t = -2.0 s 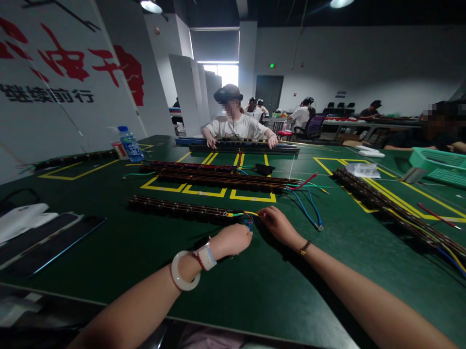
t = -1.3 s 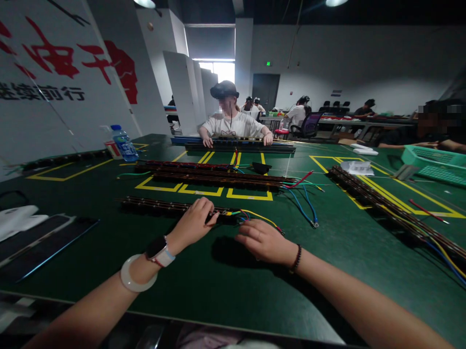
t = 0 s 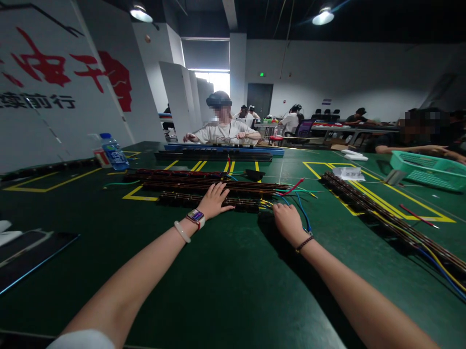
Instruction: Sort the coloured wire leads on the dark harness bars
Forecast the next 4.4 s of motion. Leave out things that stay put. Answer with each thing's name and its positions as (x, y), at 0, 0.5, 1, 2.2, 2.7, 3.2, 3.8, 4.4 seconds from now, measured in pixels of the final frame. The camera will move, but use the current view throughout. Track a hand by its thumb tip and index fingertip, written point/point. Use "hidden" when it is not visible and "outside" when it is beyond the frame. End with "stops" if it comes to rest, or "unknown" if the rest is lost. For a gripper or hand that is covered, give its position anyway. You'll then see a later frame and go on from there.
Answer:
dark harness bar with coloured leads: (210, 202) (196, 197) (187, 195) stops
dark harness bar with coloured leads: (363, 204) (363, 204) (363, 204) hidden hidden (382, 175) (178, 224) (166, 232)
left hand: (233, 208)/(229, 191) (215, 202)/(211, 188) (210, 199)/(206, 185) (209, 199)/(205, 186) (209, 198)/(206, 186) (203, 191)/(202, 184) (213, 297)/(225, 293) (242, 310)/(237, 301)
right hand: (277, 212)/(275, 212) (253, 221)/(249, 205) (264, 214)/(260, 201) unknown

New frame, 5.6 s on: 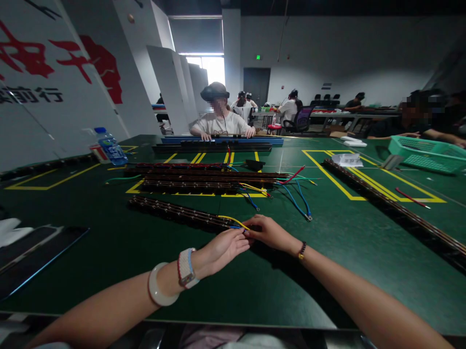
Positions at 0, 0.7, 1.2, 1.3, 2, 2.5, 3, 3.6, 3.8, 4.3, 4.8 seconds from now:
left hand: (246, 233)/(251, 231) (246, 229)/(252, 233) (244, 229)/(247, 236) (244, 229)/(247, 236) (247, 227)/(251, 232) (246, 226)/(251, 231) (247, 236)/(253, 239) (246, 229)/(248, 242) (245, 234)/(237, 251) (232, 238)/(218, 243) (214, 216)/(220, 211)
right hand: (246, 233)/(241, 228) (252, 223)/(253, 223) (244, 207)/(250, 207) (244, 209)/(249, 209) (260, 245)/(247, 244) (255, 239)/(245, 239) (217, 210)/(217, 209) (254, 209)/(251, 207) (259, 211)/(256, 209) (258, 213)/(253, 210) (252, 215)/(250, 212)

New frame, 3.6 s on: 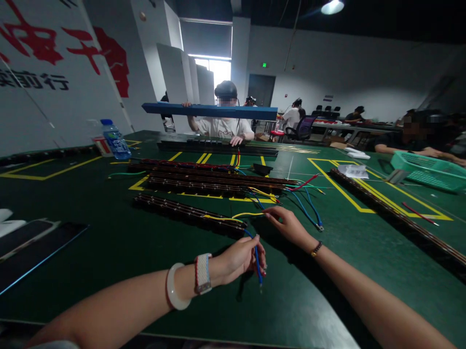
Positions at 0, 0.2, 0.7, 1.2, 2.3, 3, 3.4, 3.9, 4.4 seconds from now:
left hand: (260, 235)/(262, 250) (259, 241)/(251, 260) (244, 245)/(231, 250) (227, 220)/(231, 215) (246, 245)/(237, 244) (261, 239)/(264, 240) (258, 233)/(263, 236) (256, 232)/(263, 237) (253, 232)/(256, 243)
right hand: (267, 215)/(263, 212) (271, 217)/(267, 214) (269, 219)/(264, 215) (264, 221)/(260, 217) (264, 243)/(268, 243) (263, 243)/(261, 246) (260, 239)/(257, 239) (264, 229)/(262, 223) (261, 213)/(266, 212)

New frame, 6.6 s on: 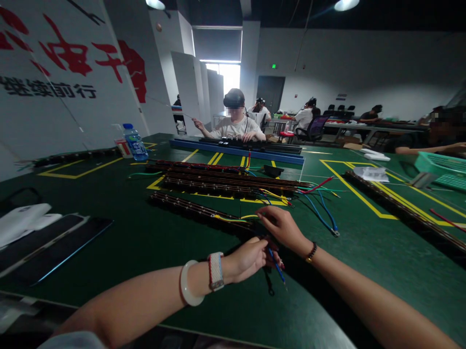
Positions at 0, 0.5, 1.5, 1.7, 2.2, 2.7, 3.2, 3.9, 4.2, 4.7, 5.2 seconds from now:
left hand: (270, 240)/(275, 247) (265, 242)/(248, 257) (241, 216)/(231, 224) (240, 222)/(237, 216) (240, 222)/(239, 219) (258, 249)/(267, 247) (252, 231)/(240, 242) (274, 237)/(280, 239) (272, 232)/(278, 231) (272, 229)/(278, 237) (273, 230)/(278, 239)
right hand: (260, 218)/(257, 215) (277, 223)/(272, 222) (270, 226)/(266, 220) (270, 225)/(269, 224) (271, 224)/(271, 224) (271, 225)/(272, 236) (270, 244)/(272, 243) (273, 236)/(276, 240) (277, 235)/(272, 236) (278, 216)/(277, 216) (272, 217)/(273, 214)

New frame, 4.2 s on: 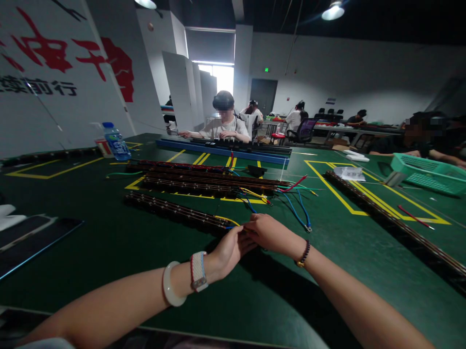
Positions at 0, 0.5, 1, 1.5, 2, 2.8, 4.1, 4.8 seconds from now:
left hand: (245, 230)/(251, 229) (245, 226)/(249, 234) (245, 228)/(249, 236) (246, 227)/(253, 232) (248, 235)/(253, 238) (247, 235)/(251, 232) (240, 240)/(232, 255) (230, 235)/(223, 230)
right hand: (249, 232)/(246, 234) (252, 214)/(253, 214) (247, 215)/(249, 213) (259, 250)/(251, 240) (238, 211)/(241, 211) (232, 222)/(233, 217) (245, 223)/(241, 216) (247, 219)/(246, 218)

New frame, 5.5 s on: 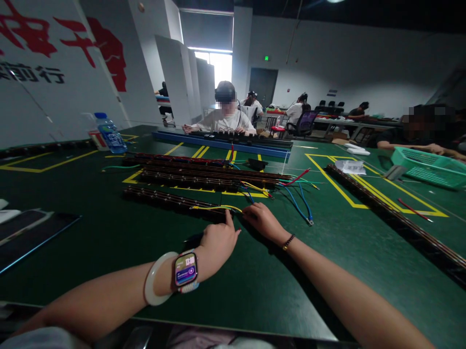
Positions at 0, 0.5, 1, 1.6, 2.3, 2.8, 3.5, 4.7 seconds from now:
left hand: (240, 231)/(228, 211) (243, 233)/(234, 216) (240, 232)/(229, 233) (252, 237)/(248, 229) (242, 216)/(250, 220) (242, 214)/(249, 222) (243, 216)/(249, 225) (245, 218)/(251, 222)
right hand: (244, 217)/(243, 214) (250, 206)/(244, 212) (242, 223)/(244, 223) (246, 223)/(241, 220) (249, 223)/(243, 220) (254, 222)/(255, 223) (255, 206)/(257, 205) (255, 231)/(248, 230)

